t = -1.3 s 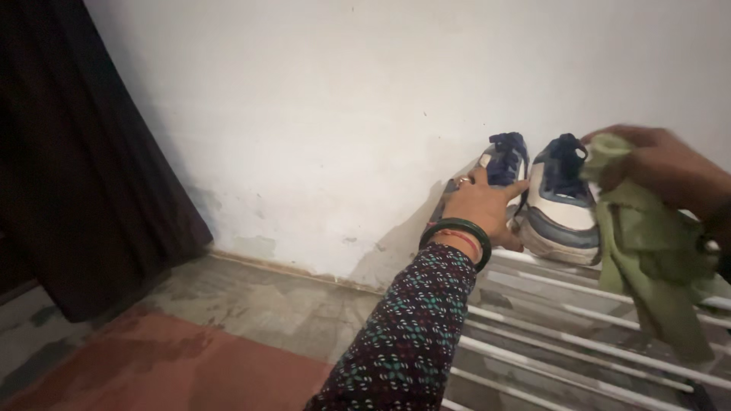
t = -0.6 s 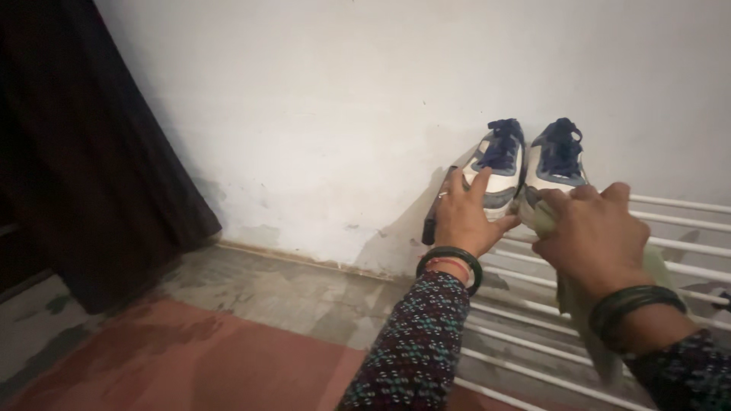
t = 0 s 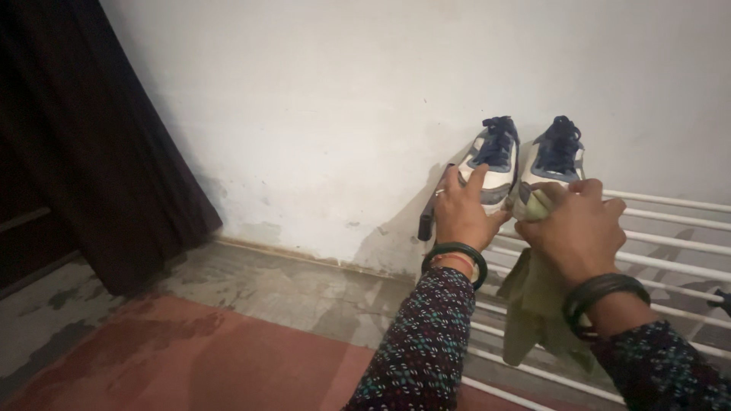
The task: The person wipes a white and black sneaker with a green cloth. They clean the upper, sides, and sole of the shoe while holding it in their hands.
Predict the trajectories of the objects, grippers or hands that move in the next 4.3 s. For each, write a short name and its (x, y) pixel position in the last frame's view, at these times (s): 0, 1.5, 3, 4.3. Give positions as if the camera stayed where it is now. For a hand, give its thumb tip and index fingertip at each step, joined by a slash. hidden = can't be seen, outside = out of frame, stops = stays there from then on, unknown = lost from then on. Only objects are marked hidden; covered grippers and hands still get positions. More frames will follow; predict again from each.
green cloth: (537, 297) (596, 260) (537, 334) outside
white and navy sneaker: (489, 164) (503, 147) (498, 163) (539, 194)
white and navy sneaker: (553, 163) (547, 163) (554, 168) (535, 191)
left hand: (510, 212)/(482, 165) (563, 187)/(529, 148) (519, 233)/(500, 160) outside
right hand: (517, 227)/(535, 191) (563, 177)/(563, 151) (516, 260)/(542, 193) outside

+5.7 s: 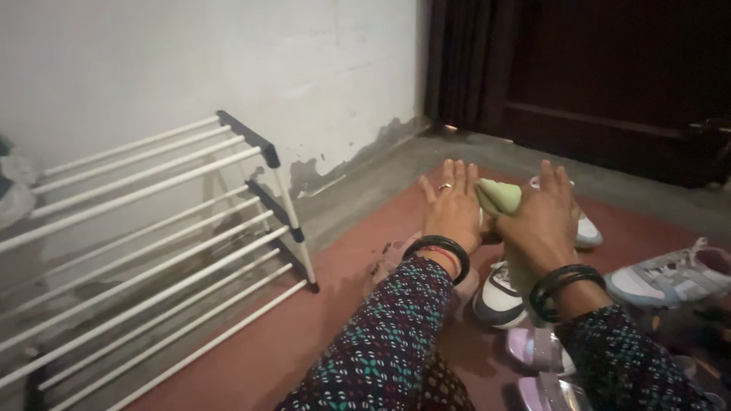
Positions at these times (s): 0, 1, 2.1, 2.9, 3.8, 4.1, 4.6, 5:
green cloth: (508, 223) (575, 266) (596, 299) (511, 244) (528, 222) (532, 220) (504, 204) (449, 204)
white and black sneaker: hidden (470, 220) (470, 220) (465, 223) (457, 196) (462, 212) (448, 197) (378, 179)
left hand: (495, 218)/(470, 156) (533, 228)/(506, 189) (538, 262)/(525, 221) (480, 241)/(461, 223) (493, 220)/(474, 210) (479, 216)/(471, 211) (465, 206)/(463, 201) (400, 195)/(394, 186)
right hand: (493, 221)/(520, 189) (536, 228)/(556, 193) (539, 237)/(564, 239) (478, 235)/(470, 205) (488, 208)/(480, 181) (490, 206)/(478, 181) (477, 180)/(489, 135) (420, 173)/(446, 157)

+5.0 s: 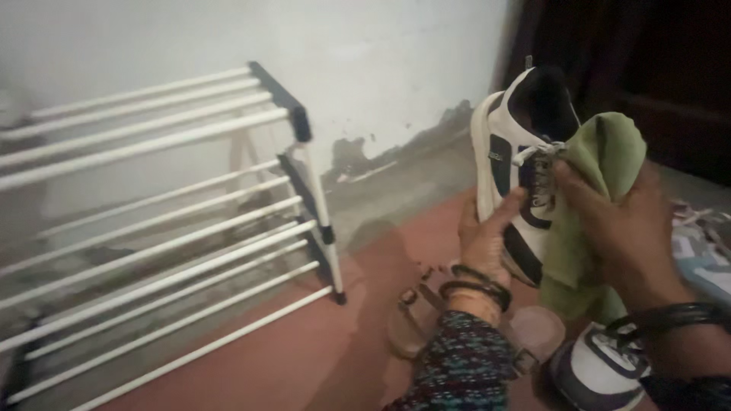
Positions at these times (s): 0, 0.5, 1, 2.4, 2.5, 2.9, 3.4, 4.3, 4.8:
green cloth: (583, 211) (440, 135) (365, 114) outside outside outside outside outside outside
white and black sneaker: (525, 171) (338, 112) (251, 93) outside outside outside outside outside outside
left hand: (520, 191)/(503, 179) (278, 154)/(369, 128) (215, 126)/(268, 98) outside outside outside outside outside outside
right hand: (559, 171)/(586, 159) (412, 74)/(447, 67) (332, 72)/(393, 74) outside/(30, 81) outside/(30, 79) outside outside outside outside

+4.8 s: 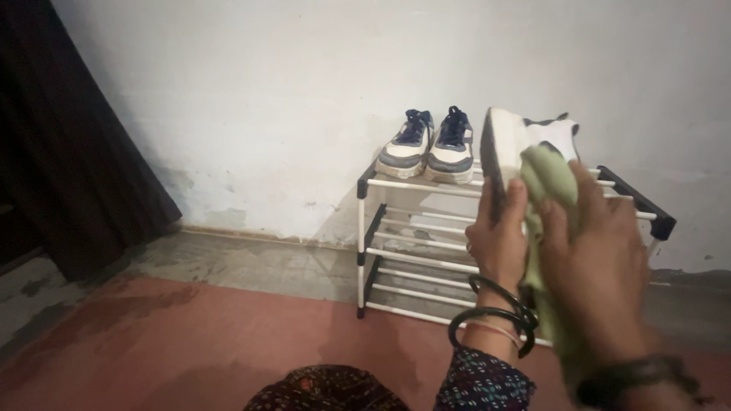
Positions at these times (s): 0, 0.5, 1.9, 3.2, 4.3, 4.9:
green cloth: (546, 205) (542, 215) (540, 200) (546, 158) (551, 214) (552, 217)
white and black sneaker: (520, 166) (522, 158) (528, 189) (530, 199) (522, 187) (528, 179)
left hand: (517, 183)/(504, 179) (523, 188)/(489, 183) (536, 217)/(509, 177) (541, 227)/(506, 193) (523, 216)/(504, 199) (524, 215)/(508, 204)
right hand: (550, 209)/(574, 174) (543, 223)/(567, 170) (525, 180)/(542, 143) (548, 130)/(571, 89) (546, 216)/(577, 175) (549, 223)/(584, 182)

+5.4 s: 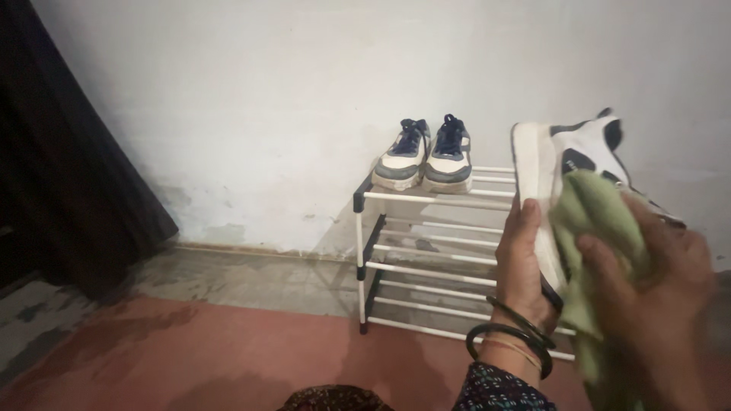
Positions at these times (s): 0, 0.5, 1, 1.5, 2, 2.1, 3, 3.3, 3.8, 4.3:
green cloth: (594, 240) (581, 275) (602, 257) (638, 264) (595, 258) (593, 255) (595, 254) (620, 235) (612, 270) (644, 246)
white and black sneaker: (560, 183) (567, 188) (570, 192) (580, 198) (576, 188) (570, 184) (537, 194) (557, 205) (556, 211) (581, 217)
left hand: (528, 200)/(544, 182) (516, 198)/(558, 194) (508, 200)/(554, 193) (519, 201)/(561, 199) (550, 208)/(532, 197) (545, 207)/(529, 195) (558, 220)/(535, 208) (569, 234)/(552, 211) (569, 235)/(551, 214) (587, 243)/(561, 215)
right hand: (583, 252)/(626, 208) (576, 283)/(615, 235) (591, 264)/(623, 222) (645, 248)/(667, 221) (584, 270)/(616, 216) (588, 263)/(619, 216) (578, 251)/(626, 204) (627, 197)/(667, 176) (612, 244)/(648, 248) (645, 186)/(669, 204)

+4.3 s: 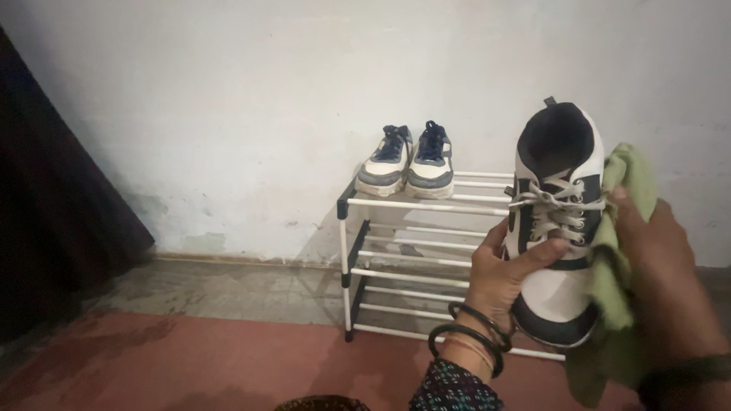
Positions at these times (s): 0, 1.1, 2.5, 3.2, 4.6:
green cloth: (617, 245) (590, 242) (593, 249) (615, 266) (567, 184)
white and black sneaker: (556, 219) (525, 197) (539, 202) (550, 226) (524, 237)
left hand: (562, 245)/(537, 217) (546, 227)/(518, 204) (546, 225)/(508, 211) (545, 238)/(539, 224) (543, 254)/(538, 236)
right hand: (616, 187)/(639, 204) (594, 237)/(629, 225) (595, 241)/(647, 190) (606, 237)/(624, 218) (561, 179)/(605, 143)

